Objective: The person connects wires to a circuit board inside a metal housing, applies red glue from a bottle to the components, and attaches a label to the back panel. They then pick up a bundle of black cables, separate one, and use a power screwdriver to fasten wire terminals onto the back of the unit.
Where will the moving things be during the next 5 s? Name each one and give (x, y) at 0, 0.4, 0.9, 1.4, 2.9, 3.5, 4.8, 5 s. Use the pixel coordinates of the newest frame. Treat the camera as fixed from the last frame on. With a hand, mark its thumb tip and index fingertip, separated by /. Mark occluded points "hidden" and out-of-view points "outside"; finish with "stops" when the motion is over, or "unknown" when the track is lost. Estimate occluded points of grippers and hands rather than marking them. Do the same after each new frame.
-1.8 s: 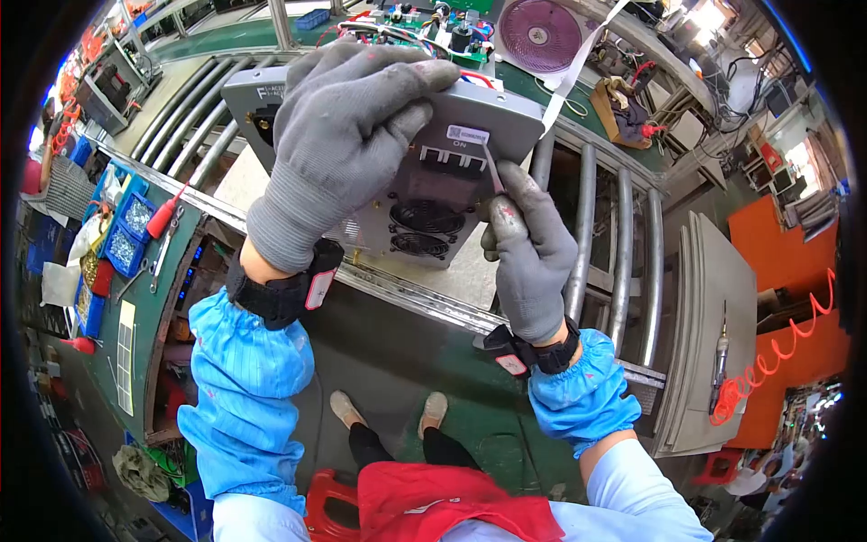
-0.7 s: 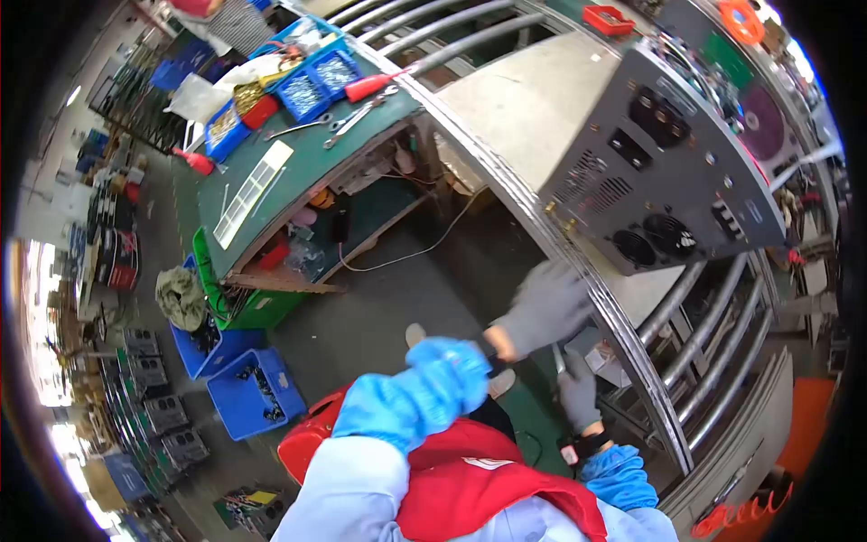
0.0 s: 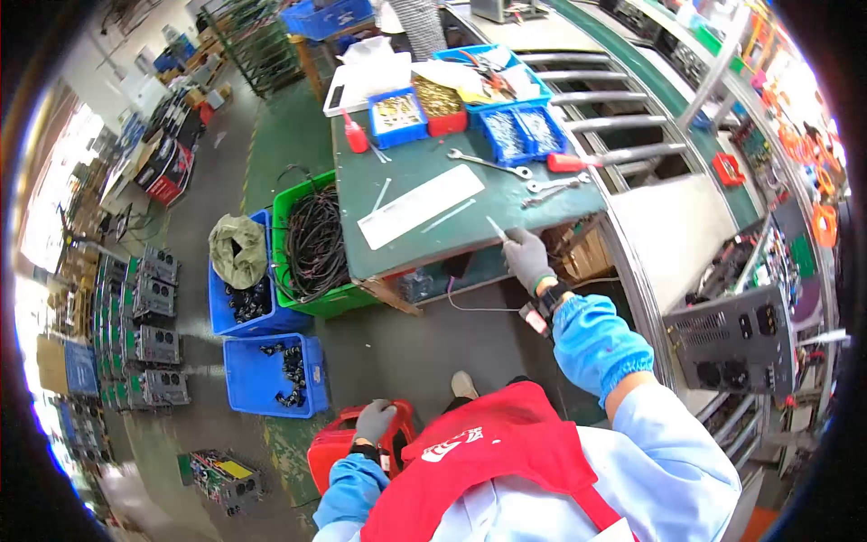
thin metal tweezers: (497, 230) (497, 185) stops
red plastic stool: (347, 444) (335, 427) (311, 347) (290, 368) hidden hidden hidden hidden
white cotton swab: (382, 194) (382, 194) (382, 194) (363, 204) hidden (372, 144) hidden hidden
small bunch of cotton swabs: (381, 153) (381, 153) (381, 153) (381, 153) (377, 151) (388, 130) hidden hidden
left hand: (393, 409)/(389, 405) (383, 415)/(380, 415) (377, 312)/(376, 313) (337, 367)/(339, 369) (349, 202)/(352, 207) (341, 216)/(344, 218) (327, 224)/(329, 224) (310, 259)/(312, 262)
right hand: (510, 244)/(505, 235) (487, 210)/(488, 191) (438, 194)/(437, 192) (384, 184)/(385, 183) (387, 166)/(389, 160) (389, 140)/(396, 134) (380, 118)/(394, 115) (349, 179)/(362, 176)

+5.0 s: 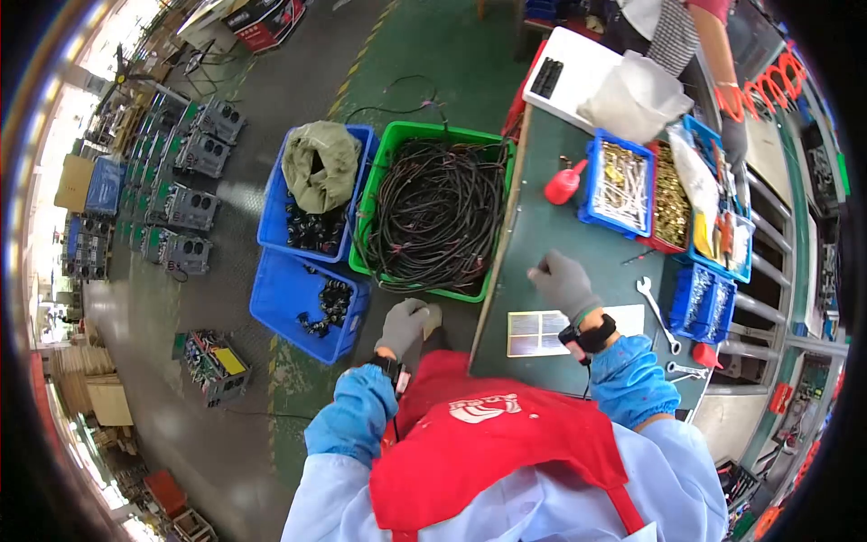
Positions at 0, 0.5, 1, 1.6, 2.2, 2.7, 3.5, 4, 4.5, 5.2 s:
black cable with pink terminals: hidden hidden (440, 210) (309, 141) (351, 374) (315, 234) (392, 364) outside outside outside
left hand: (425, 310)/(425, 304) (436, 240)/(434, 235) (445, 217)/(442, 217) (301, 131)/(313, 135) (309, 318)/(346, 320) (221, 258)/(242, 246) (390, 316)/(428, 326) outside outside outside
right hand: (533, 271)/(547, 268) (503, 276)/(524, 270) (499, 271)/(526, 271) (505, 285)/(517, 279) (390, 406)/(390, 378) (353, 260)/(355, 268) (410, 388)/(413, 365) outside outside outside

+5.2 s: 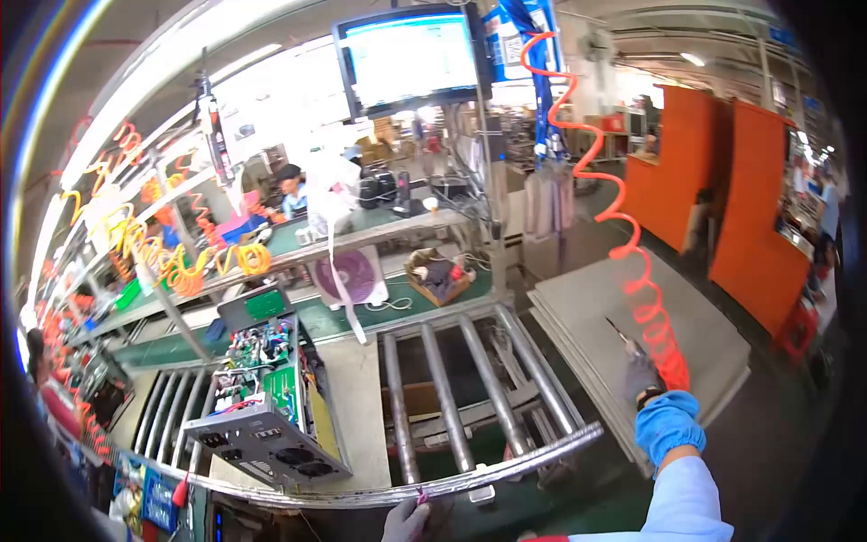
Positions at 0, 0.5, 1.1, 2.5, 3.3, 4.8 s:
black cable with pink terminals: (421, 501) (443, 533) outside (209, 497) (191, 468) (189, 494)
pneumatic screwdriver with coiled hose: (633, 351) (606, 415) outside (195, 521) (197, 532) (188, 523)
left hand: (428, 504)/(432, 503) (450, 530)/(451, 522) outside (211, 494)/(223, 503) (188, 460)/(205, 461) (186, 486)/(201, 498)
right hand: (633, 376)/(633, 354) (600, 403)/(595, 411) outside (207, 512)/(219, 501) (211, 533)/(224, 521) (207, 513)/(212, 517)

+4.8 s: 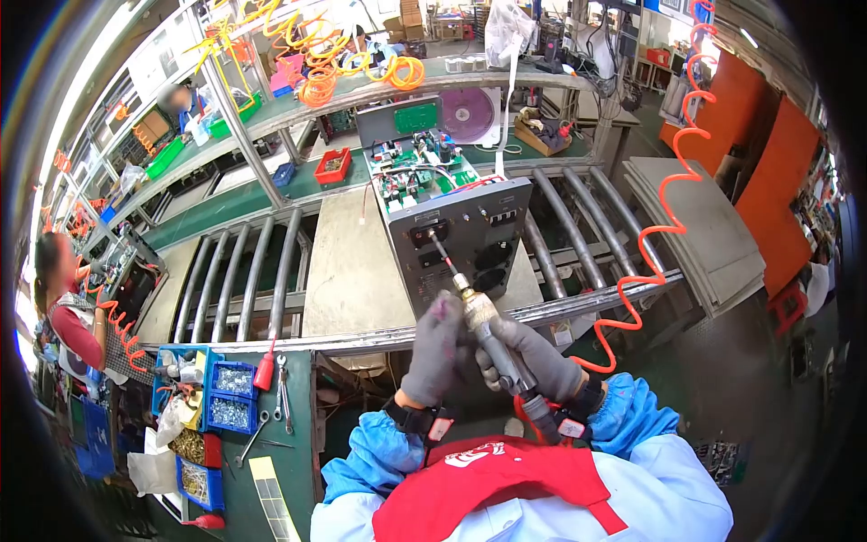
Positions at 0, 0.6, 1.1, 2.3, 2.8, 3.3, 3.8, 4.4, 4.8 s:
black cable with pink terminals: (444, 310) (394, 305) (409, 320) (399, 300) (408, 293) (416, 286) (442, 269) (439, 293) (439, 293)
pneumatic screwdriver with coiled hose: (494, 344) (497, 352) (482, 340) (497, 380) (504, 374) (505, 354) (506, 332) stops
left hand: (449, 295)/(467, 309) (403, 293)/(418, 308) (417, 320)/(411, 316) (402, 291)/(431, 291) (415, 288)/(441, 291) (406, 265)/(428, 275) (435, 249)/(446, 251) (451, 325)/(458, 320) (495, 384)/(502, 364)
right hand: (498, 321)/(476, 338) (492, 346)/(478, 339) (487, 313)/(466, 334) (496, 383)/(474, 357) (502, 373)/(481, 350) (510, 342)/(489, 340) (504, 319)/(490, 313) (508, 308)/(490, 327) (512, 307)/(485, 336)

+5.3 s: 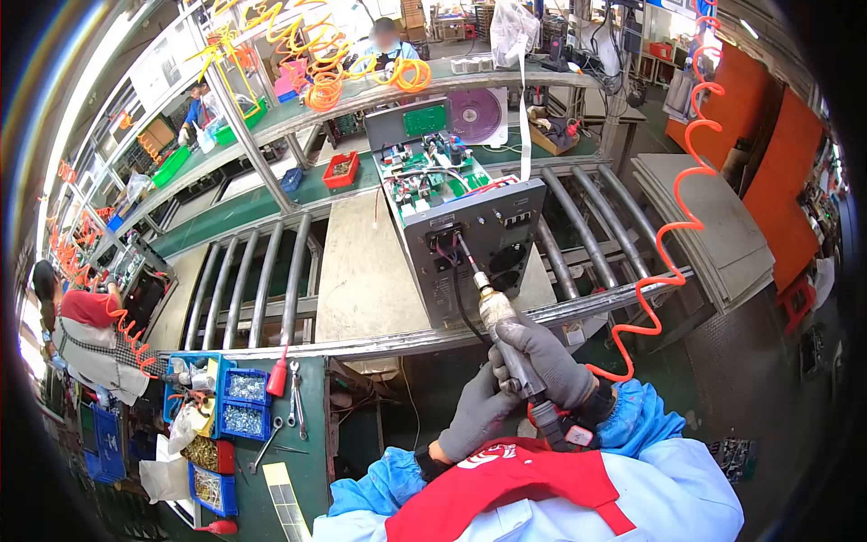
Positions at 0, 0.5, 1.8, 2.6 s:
pneumatic screwdriver with coiled hose: (509, 343) (519, 360) (537, 385) (537, 354)
left hand: (516, 387)/(514, 368) (445, 347)/(452, 332) (450, 295)/(456, 297) (446, 259)/(454, 266)
right hand: (505, 325)/(493, 325) (510, 365)/(499, 344) (535, 390)/(517, 377) (531, 359)/(515, 332)

